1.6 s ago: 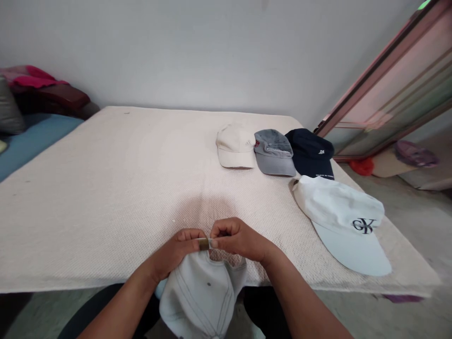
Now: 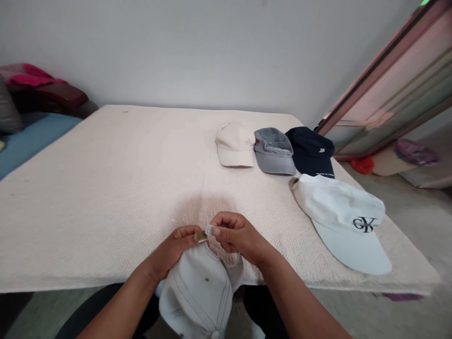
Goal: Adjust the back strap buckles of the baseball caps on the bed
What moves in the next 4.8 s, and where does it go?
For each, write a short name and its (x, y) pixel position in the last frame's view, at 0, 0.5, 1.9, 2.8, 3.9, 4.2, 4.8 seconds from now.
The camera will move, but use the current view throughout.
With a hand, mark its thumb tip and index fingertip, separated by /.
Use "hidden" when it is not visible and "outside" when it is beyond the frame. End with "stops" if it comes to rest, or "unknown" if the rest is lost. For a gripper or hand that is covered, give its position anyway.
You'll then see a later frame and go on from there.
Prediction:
left hand: (203, 236)/(205, 242) (201, 239)/(204, 241) (202, 246)/(202, 253) (203, 244)/(202, 250) (203, 237)/(212, 239) (205, 239)/(213, 242) (203, 240)/(210, 238)
right hand: (213, 229)/(215, 235) (212, 229)/(217, 236) (211, 245)/(214, 248) (208, 240)/(213, 242) (207, 237)/(199, 229) (205, 230)/(199, 231) (205, 224)/(201, 229)

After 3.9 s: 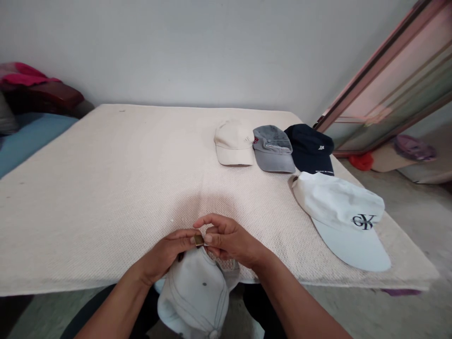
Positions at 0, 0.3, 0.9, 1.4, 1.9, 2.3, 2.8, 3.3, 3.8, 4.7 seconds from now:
light blue baseball cap with pony logo: (196, 293) (195, 294) (195, 294) (194, 293) (194, 292) (194, 289) (197, 302) (200, 329) (210, 337) (241, 337)
left hand: (202, 238)/(211, 240) (203, 240)/(212, 242) (202, 241)/(209, 239) (203, 239)/(210, 237) (203, 241)/(201, 234) (192, 236)/(192, 235) (205, 255)/(198, 247) (197, 264)/(198, 264) (210, 262)/(204, 266) (233, 263)/(219, 262)
right hand: (206, 238)/(198, 230) (204, 230)/(198, 232) (203, 225)/(199, 230) (200, 224)/(202, 226) (201, 223)/(198, 229) (207, 221)/(208, 235) (211, 246)/(209, 237) (213, 265)/(212, 255) (235, 271)/(233, 267) (237, 272)/(235, 259)

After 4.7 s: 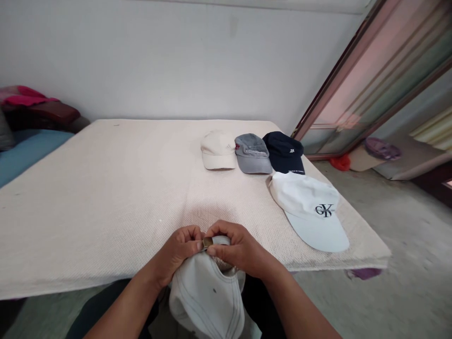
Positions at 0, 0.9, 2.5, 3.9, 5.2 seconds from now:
light blue baseball cap with pony logo: (207, 294) (215, 269) (239, 213) (231, 208) (234, 214)
left hand: (206, 244)/(197, 245) (196, 210)/(201, 214) (218, 199)/(216, 194) (112, 207)/(37, 179) (208, 206)/(208, 207)
right hand: (209, 251)/(209, 242) (233, 237)/(227, 233) unknown

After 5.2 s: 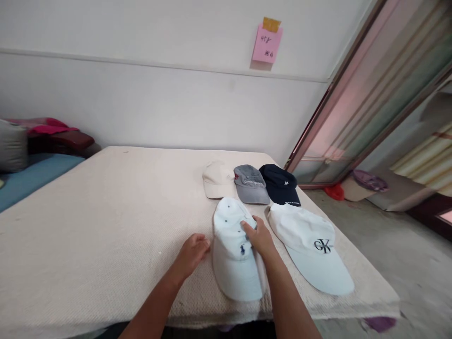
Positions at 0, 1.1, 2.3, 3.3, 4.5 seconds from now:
light blue baseball cap with pony logo: (235, 247) (166, 279) (170, 290) (168, 292) (175, 258)
left hand: (210, 239)/(210, 239) (168, 243)/(173, 239) (179, 240)/(186, 241) (178, 246)/(186, 240) (150, 233)/(166, 231)
right hand: (244, 223)/(248, 218) (197, 247)/(187, 222) (184, 232)/(177, 230) (182, 232)/(184, 243) (209, 213)/(207, 208)

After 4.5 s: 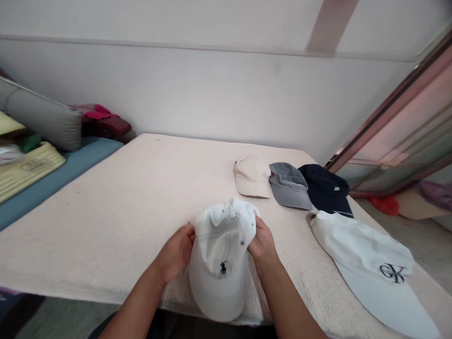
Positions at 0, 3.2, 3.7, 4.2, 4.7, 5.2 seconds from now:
light blue baseball cap with pony logo: (222, 256) (99, 211) stops
white CK baseball cap: (371, 267) (371, 267) (376, 260) (300, 251) (233, 292) (217, 287)
right hand: (249, 211)/(246, 205) (375, 248)/(366, 244) (421, 276)/(419, 265) (348, 259)/(348, 268) (265, 233)/(254, 247) (232, 228)/(235, 236)

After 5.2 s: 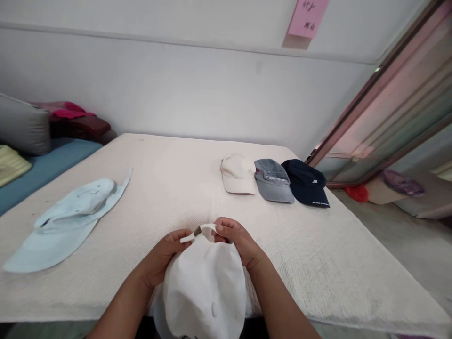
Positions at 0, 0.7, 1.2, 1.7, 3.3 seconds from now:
white CK baseball cap: (203, 287) (197, 293) (202, 291) (189, 274) (178, 252)
left hand: (195, 245)/(199, 237) (203, 236)/(205, 243) (202, 238)/(205, 242) (168, 215)/(182, 224) (154, 218)/(171, 218)
right hand: (216, 227)/(219, 235) (201, 237)/(198, 238) (216, 219)/(211, 233) (216, 222)/(209, 234) (209, 222)/(202, 219)

